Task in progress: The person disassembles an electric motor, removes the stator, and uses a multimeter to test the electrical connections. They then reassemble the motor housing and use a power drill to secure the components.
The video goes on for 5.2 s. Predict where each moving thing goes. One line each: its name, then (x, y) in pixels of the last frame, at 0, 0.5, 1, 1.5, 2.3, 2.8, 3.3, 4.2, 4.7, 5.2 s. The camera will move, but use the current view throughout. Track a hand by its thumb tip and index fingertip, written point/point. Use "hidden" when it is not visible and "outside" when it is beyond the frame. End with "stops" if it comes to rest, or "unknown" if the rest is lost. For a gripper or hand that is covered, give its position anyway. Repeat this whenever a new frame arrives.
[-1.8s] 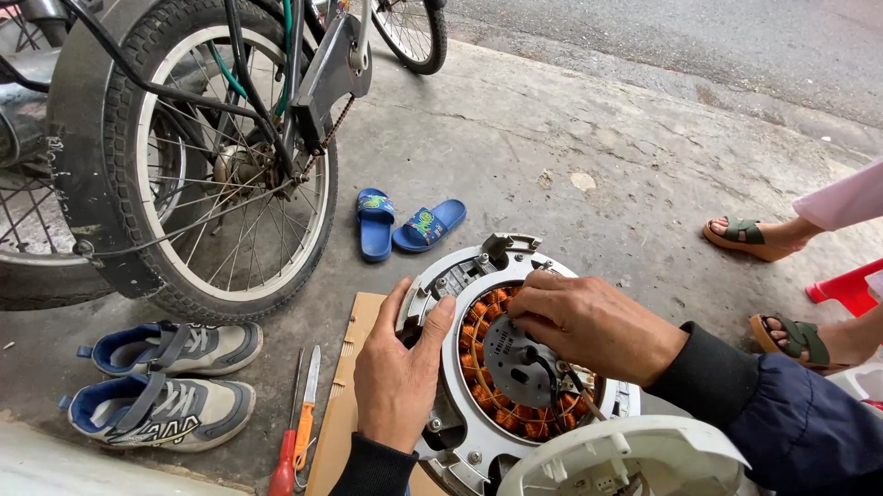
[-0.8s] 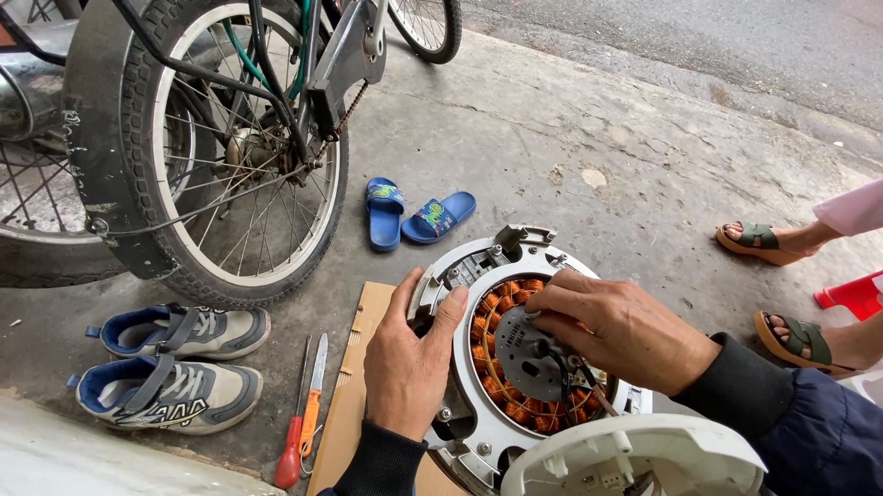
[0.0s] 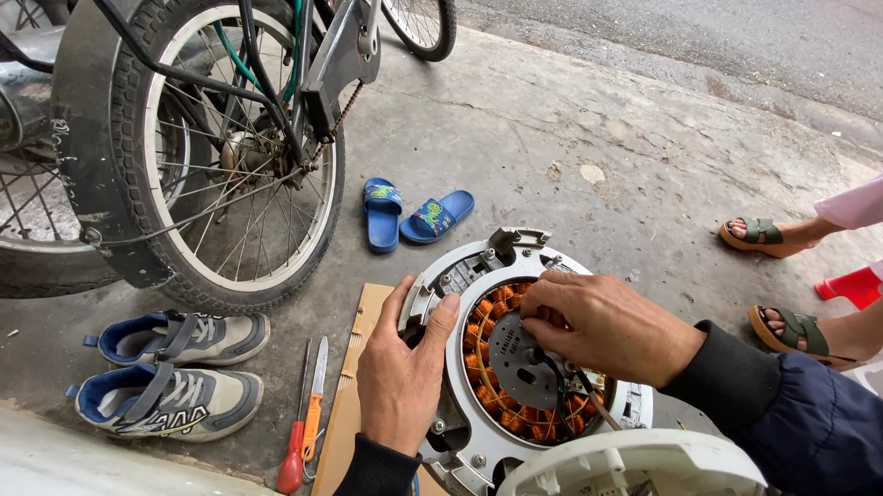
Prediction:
round metal fan motor with copper coils: (524, 358) (524, 357) (528, 358) (525, 359) (527, 360) (527, 360) (524, 359) (504, 332) (502, 328) (499, 323)
round white plastic motor cover: (632, 470) (634, 468) (642, 472) (637, 475) (637, 469) (638, 472) (625, 481) (572, 413) (559, 393) (557, 384)
left hand: (451, 300)/(413, 277) (453, 298)/(414, 277) (454, 299)/(413, 279) (453, 298)/(414, 278) (454, 296)/(417, 274) (456, 298)/(417, 276) (455, 296)/(415, 275) (444, 287)/(381, 276) (440, 287)/(367, 281) (434, 285)/(363, 280)
right hand: (526, 322)/(526, 321) (524, 326)/(532, 331) (568, 310)/(552, 306) (519, 345)/(517, 359) (507, 352)/(508, 363) (500, 360)/(520, 361) (517, 355)/(518, 360) (722, 402)/(715, 409) (694, 390)/(681, 387) (684, 396)/(676, 386)

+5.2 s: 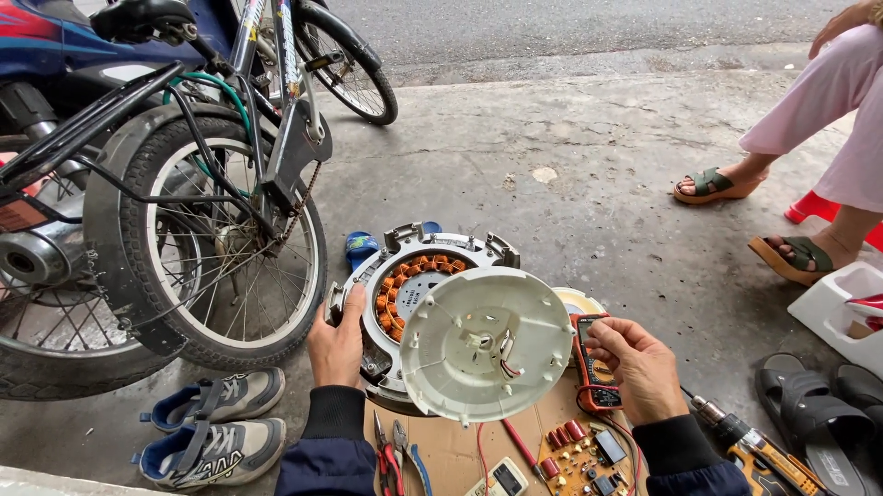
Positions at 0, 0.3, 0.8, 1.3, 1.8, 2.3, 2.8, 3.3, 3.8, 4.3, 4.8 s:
round metal fan motor with copper coils: (428, 307) (424, 307) (423, 309) (427, 306) (419, 309) (422, 300) (415, 304) (399, 299) (392, 295) (395, 297) (398, 300)
round white plastic motor cover: (486, 343) (479, 342) (476, 340) (475, 337) (455, 334) (464, 323) (469, 321) (465, 315) (466, 312) (465, 318) (443, 320)
orange digital multimeter: (596, 364) (596, 364) (596, 364) (596, 364) (596, 364) (596, 364) (596, 364) (596, 364) (586, 384) (614, 355) (625, 360)
left hand: (356, 286)/(321, 303) (352, 287)/(324, 301) (354, 287)/(315, 305) (357, 284)/(324, 300) (355, 284)/(332, 296) (370, 282)/(316, 309) (355, 284)/(349, 291) (337, 277)/(331, 292) (338, 275)/(333, 286) stops
right hand: (598, 327)/(594, 322) (590, 328)/(589, 325) (592, 324)/(587, 327) (590, 326)/(582, 329) (613, 320)/(610, 325) (613, 332)/(612, 323) (586, 343)/(594, 340) (545, 374)/(545, 371) (588, 359)/(631, 338) (610, 373)/(647, 354) (621, 377)/(668, 354)

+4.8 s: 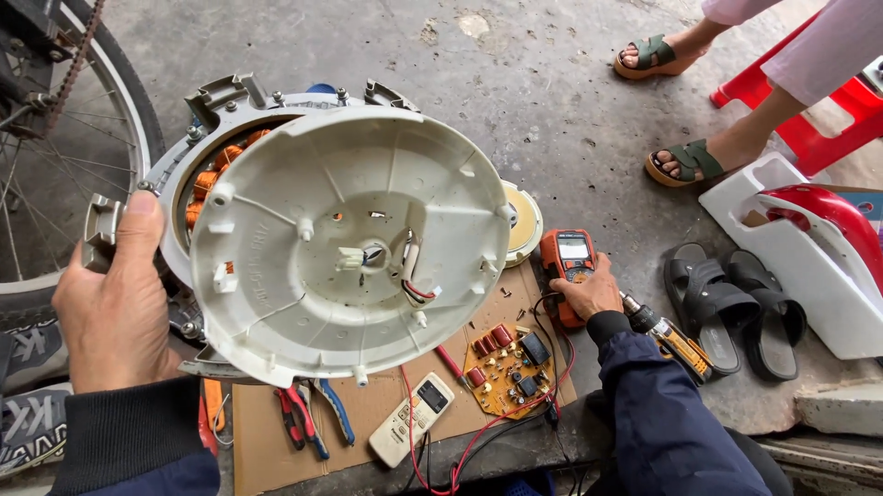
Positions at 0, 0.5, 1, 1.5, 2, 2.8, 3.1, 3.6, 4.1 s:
round metal fan motor with copper coils: (273, 220) (297, 211) (296, 212) (316, 229) (326, 243) (320, 247) stops
round white plastic motor cover: (350, 248) (366, 245) (365, 239) (426, 264) (463, 303) stops
orange digital multimeter: (573, 274) (583, 296) (583, 296) (583, 296) (583, 296) hidden hidden hidden hidden
left hand: (146, 195)/(153, 212) (167, 183)/(169, 199) (166, 181)/(169, 196) (190, 195)/(161, 210) (175, 203)/(170, 206) stops
right hand: (554, 282)/(599, 253) (529, 283)/(516, 273) (526, 304)/(530, 301) (608, 256)/(613, 246) (316, 125)/(303, 117) (296, 194)/(316, 196) (295, 197)/(322, 197) (300, 198)/(313, 196) (297, 189)/(301, 202)

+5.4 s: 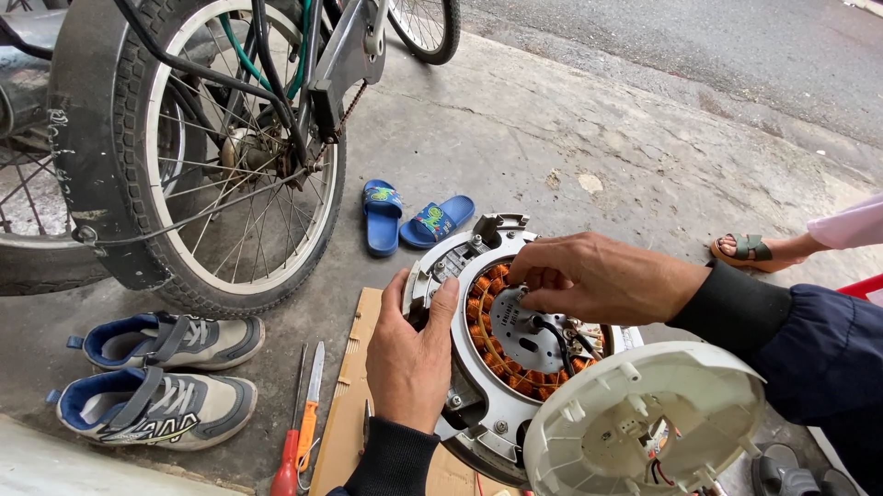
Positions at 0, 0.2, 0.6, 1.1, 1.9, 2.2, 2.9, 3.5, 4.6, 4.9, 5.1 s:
round metal fan motor with copper coils: (523, 335) (523, 334) (522, 333) (524, 336) (525, 333) (524, 334) (523, 335) (513, 336) (505, 346) stops
round white plastic motor cover: (643, 423) (642, 421) (642, 420) (640, 429) (643, 427) (641, 426) (632, 428) (594, 417) (617, 331) (615, 317) (619, 317)
left hand: (451, 282)/(408, 274) (451, 283)/(409, 274) (451, 282)/(409, 274) (452, 281)/(412, 273) (454, 281)/(412, 272) (453, 282)/(413, 273) (449, 280)/(410, 274) (447, 286)/(410, 281) (440, 294)/(387, 282) (434, 290)/(375, 281) (432, 290)/(384, 283)
right hand: (522, 301)/(514, 288) (519, 297)/(527, 294) (517, 301)/(535, 296) (512, 291)/(525, 294) (514, 299)/(540, 296) (510, 297)/(543, 293) (695, 208)/(662, 200) (718, 485)/(676, 495) (719, 364)/(716, 375) (714, 353)/(711, 367) (715, 346)/(749, 418)

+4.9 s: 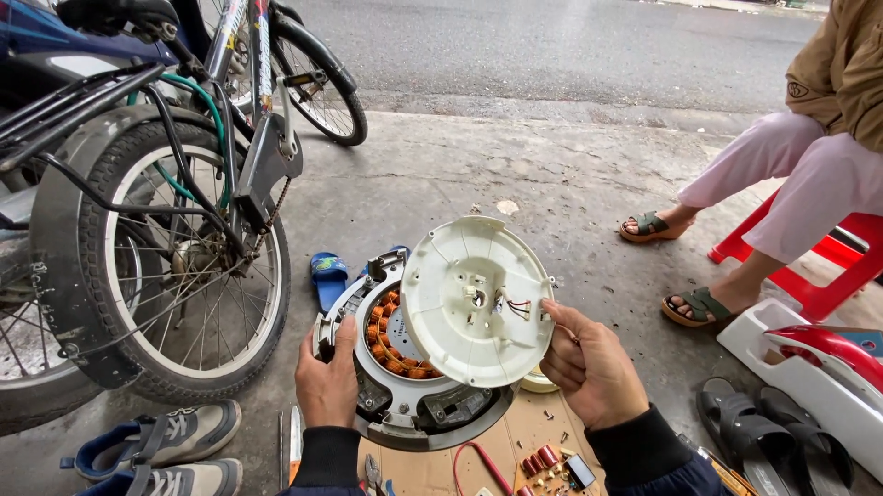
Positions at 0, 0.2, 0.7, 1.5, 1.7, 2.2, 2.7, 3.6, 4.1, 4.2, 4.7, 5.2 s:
round white plastic motor cover: (477, 300) (471, 298) (469, 296) (452, 296) (451, 298) (447, 292) (444, 289) (444, 285) (430, 288) (433, 287) (413, 287) (410, 312)
right hand: (546, 305)/(546, 315) (540, 299)/(563, 338) (534, 307)/(530, 315) (510, 305)/(531, 328) (507, 297)/(551, 317) (495, 278)/(532, 299) (526, 251)/(514, 257) (528, 385)/(534, 383) (439, 268)/(460, 282) (440, 268)/(462, 277) (424, 270)/(440, 279) (421, 284)/(429, 287)

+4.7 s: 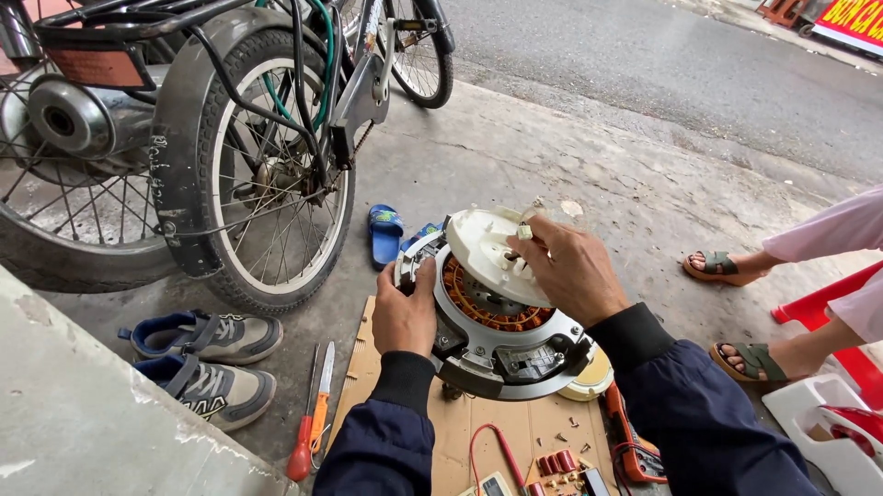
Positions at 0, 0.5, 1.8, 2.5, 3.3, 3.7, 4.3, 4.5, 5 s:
round metal fan motor with copper coils: (494, 309) (489, 312) (505, 318) (526, 340) (511, 382) (526, 373) (560, 380) (565, 382) (567, 316)
round white plastic motor cover: (504, 258) (495, 282) (512, 294) (534, 316) (513, 388) (534, 380) (569, 365) (571, 368) (590, 328)
left hand: (431, 256)/(396, 267) (427, 257)/(394, 269) (441, 272)/(398, 283) (476, 299)/(424, 290) (441, 377)/(408, 327) (460, 366)/(443, 338) (519, 334)/(487, 322) (514, 327)/(472, 323) (553, 283)/(512, 264)
right hand: (521, 243)/(533, 257) (514, 257)/(521, 262) (583, 298)/(600, 311) (608, 321)/(582, 329) (593, 390)/(595, 374) (614, 373)/(604, 360) (653, 370)/(621, 349) (673, 364)/(622, 342) (658, 328)/(627, 318)

